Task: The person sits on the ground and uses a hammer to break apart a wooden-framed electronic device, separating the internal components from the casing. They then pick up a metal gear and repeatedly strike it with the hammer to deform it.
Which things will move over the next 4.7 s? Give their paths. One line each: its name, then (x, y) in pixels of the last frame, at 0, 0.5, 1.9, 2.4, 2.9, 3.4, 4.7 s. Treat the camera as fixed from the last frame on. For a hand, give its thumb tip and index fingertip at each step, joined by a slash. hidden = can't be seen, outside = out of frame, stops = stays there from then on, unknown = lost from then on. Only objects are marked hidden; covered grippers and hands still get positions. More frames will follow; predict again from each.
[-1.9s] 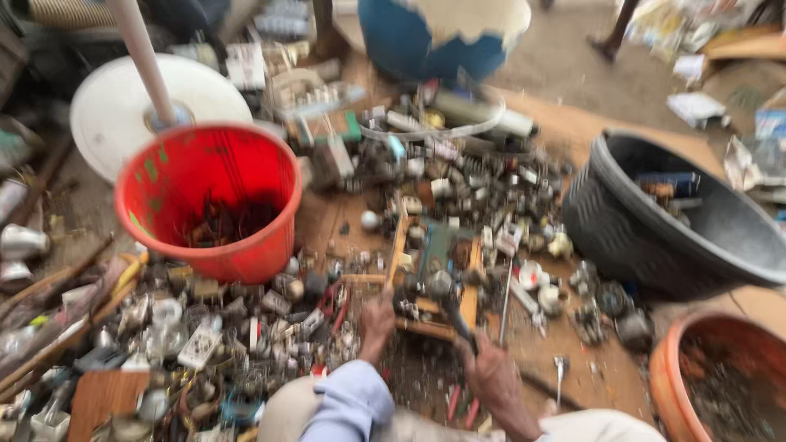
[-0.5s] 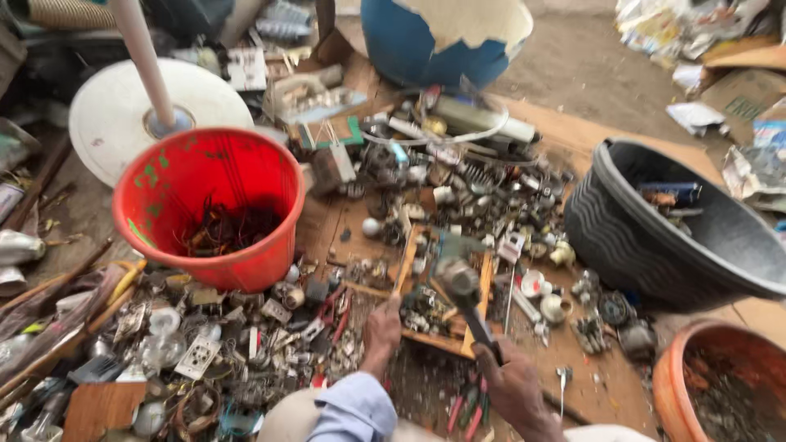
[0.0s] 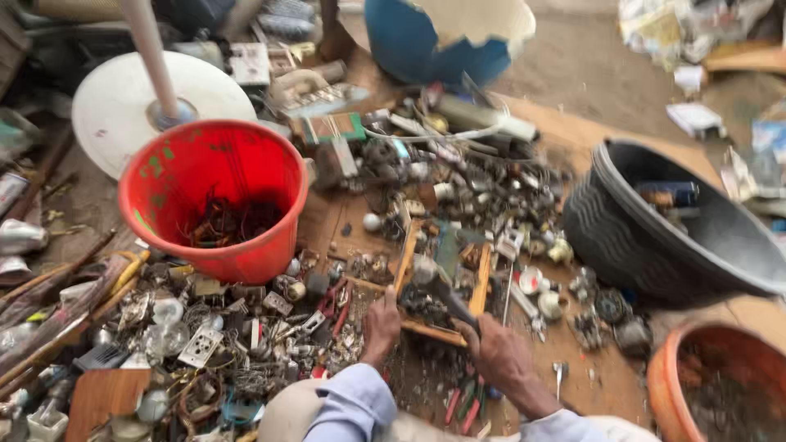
metal hammer: (447, 296) (440, 311) (514, 370) stops
wooden-framed electronic device: (442, 284) (440, 300) (449, 312) stops
left hand: (394, 301)/(398, 313) (387, 301)/(392, 328) (408, 341)/(400, 321) (404, 338)/(395, 319) (403, 340)/(393, 317) (401, 337)/(386, 311) (397, 332)/(390, 312)
right hand: (463, 334)/(478, 343) (453, 336)/(471, 351) (441, 315)/(448, 311) (423, 314)/(424, 304) (439, 305)/(440, 289) (419, 313)/(421, 288) (520, 264)/(514, 270)

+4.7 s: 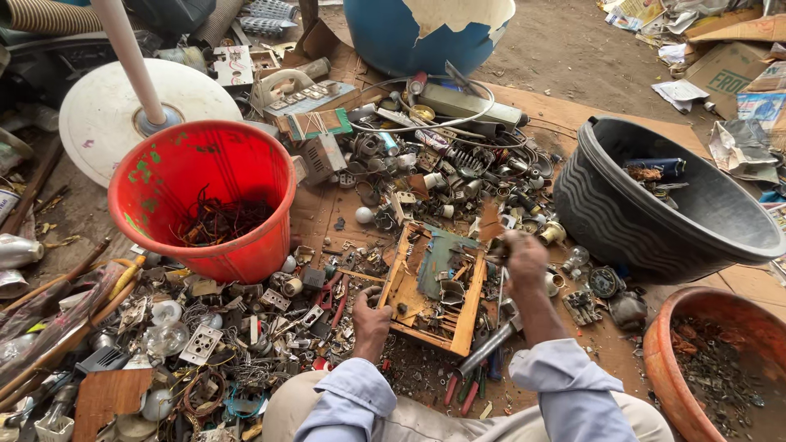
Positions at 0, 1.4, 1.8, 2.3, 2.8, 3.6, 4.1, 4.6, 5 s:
wooden-framed electronic device: (434, 287) (434, 285) (437, 283) (432, 278) (436, 283) (426, 281) (424, 282) (445, 294) (475, 289)
left hand: (388, 307)/(379, 288) (391, 305)/(386, 288) (390, 307)/(385, 287) (388, 302)/(385, 283) (390, 315)/(381, 293) (393, 326)/(377, 289) (394, 319)/(373, 282) (403, 327)/(407, 320) (430, 323)/(444, 315)
right hand: (505, 233)/(500, 240) (555, 251)/(557, 244) (524, 266)/(528, 257) (532, 251)/(536, 246) (455, 293)/(462, 273) (412, 331)/(401, 286) (429, 280)/(421, 264) (464, 279)/(451, 254) (470, 266)/(448, 246)

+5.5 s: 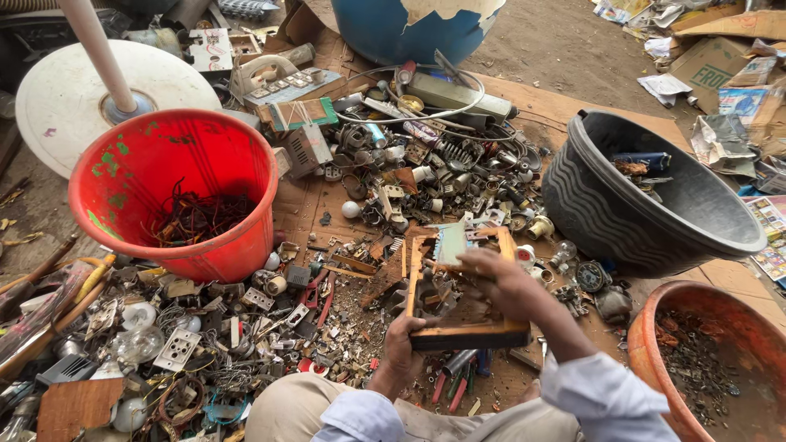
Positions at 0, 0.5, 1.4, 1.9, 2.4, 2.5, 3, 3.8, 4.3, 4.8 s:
wooden-framed electronic device: (464, 285) (456, 286) (446, 278) (424, 275) outside outside stops
brown wooden panel: (388, 273) (388, 273) (388, 273) (388, 273) (388, 273) (388, 273) (388, 273) (403, 249) (451, 271) (380, 203)
left hand: (419, 320)/(430, 309) (423, 341)/(417, 297) (416, 326)/(420, 315) (386, 328)/(382, 300) (237, 14)/(213, 42) (249, 85)/(241, 89) (335, 302)/(331, 299) (334, 313)/(328, 311) (329, 294)/(324, 291) (329, 289)/(326, 288)
right hand: (473, 288)/(456, 260) (488, 315)/(483, 294) (498, 328)/(486, 285) (525, 288)/(528, 265) (521, 292)/(521, 271) (513, 290)/(511, 270) (471, 306)/(466, 292) (385, 267)/(375, 250) (463, 243)/(460, 248) (379, 238)/(380, 222)

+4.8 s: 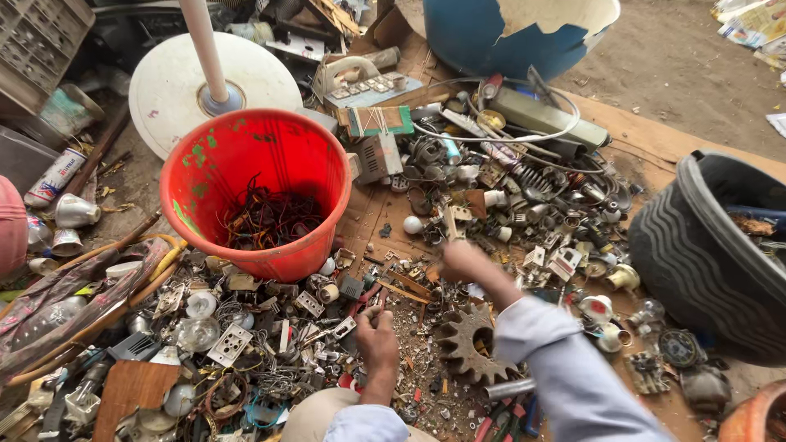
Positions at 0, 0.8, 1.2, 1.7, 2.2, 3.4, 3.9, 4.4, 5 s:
broken wooden strip: (410, 284) (415, 315) hidden hidden hidden hidden hidden hidden hidden
small white ribbed component: hidden hidden (392, 308) (395, 313) (407, 308) (529, 406) (484, 418) hidden hidden
left hand: (387, 313)/(384, 310) (397, 307)/(401, 308) (386, 311)/(384, 307) (388, 315)/(383, 309) (400, 314)/(395, 304) (445, 407)/(447, 401) (452, 321)/(450, 322) (426, 360)/(424, 355) (418, 241)/(411, 243)
right hand: (445, 265)/(448, 248) (435, 317)/(425, 307) (420, 298)/(415, 280) (428, 284)/(425, 276) (451, 298)/(446, 304) (540, 411)/(533, 404) (493, 429)/(496, 418) (511, 387)/(519, 358) (482, 402)/(483, 379)

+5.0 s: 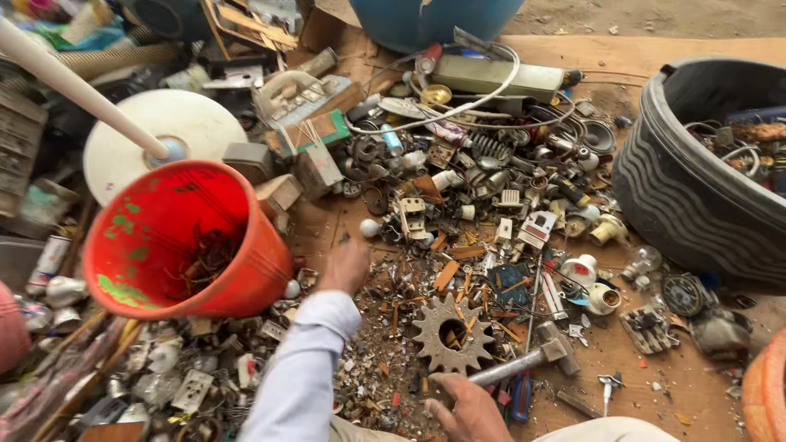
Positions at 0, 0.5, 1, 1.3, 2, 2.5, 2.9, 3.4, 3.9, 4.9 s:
metal hammer: (522, 363) (522, 363) (505, 369) (533, 372) (454, 368) (468, 356) (449, 362) (455, 362) (457, 349) (445, 360)
left hand: (362, 245)/(358, 249) (400, 335)/(399, 329) (427, 341)/(419, 321) (402, 332)/(401, 321) (393, 321)/(402, 322) (385, 316)/(404, 318) (381, 316)/(400, 316) (376, 318)/(393, 319) (379, 313)/(392, 330) (382, 316)/(393, 329)
right hand: (429, 403)/(435, 378) (460, 366)/(467, 353) (509, 345)/(520, 350) (539, 361)/(528, 368) (453, 380)/(464, 383) (464, 365)/(480, 375) (453, 376)/(468, 384) (454, 376)/(469, 379) (454, 362)/(468, 371) (446, 373)/(463, 372)

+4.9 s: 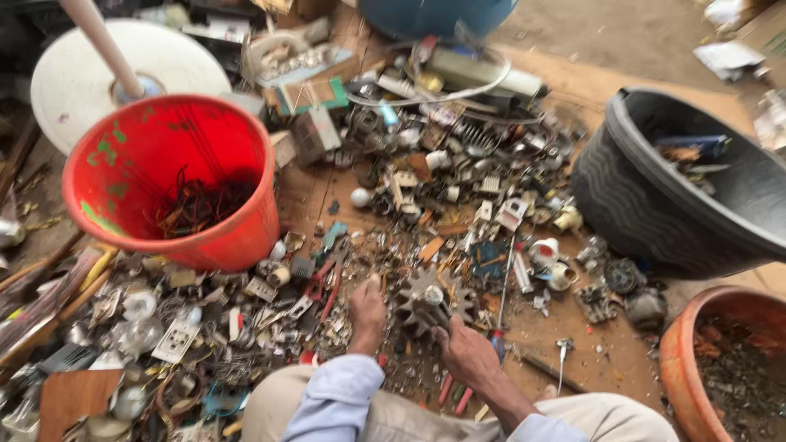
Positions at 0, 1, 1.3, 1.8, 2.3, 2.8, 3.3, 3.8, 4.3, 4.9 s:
metal hammer: (440, 314) (467, 304) (459, 311) (454, 310) (440, 297) (436, 306) (455, 297) (448, 305) (439, 304) (470, 320)
left hand: (375, 277)/(383, 291) (414, 304)/(414, 309) (409, 294)/(408, 298) (411, 293)/(408, 292) (380, 283)/(380, 278) (397, 292)/(400, 287) (411, 297)/(411, 294) stops
right hand: (439, 326)/(451, 328) (460, 313)/(464, 331) (452, 318)/(461, 337) (448, 316)/(457, 331) (440, 308)/(451, 315) (442, 318)/(453, 319) (447, 307)/(459, 318) (438, 316)/(456, 323) (436, 313)/(449, 319) (462, 314)/(466, 335)

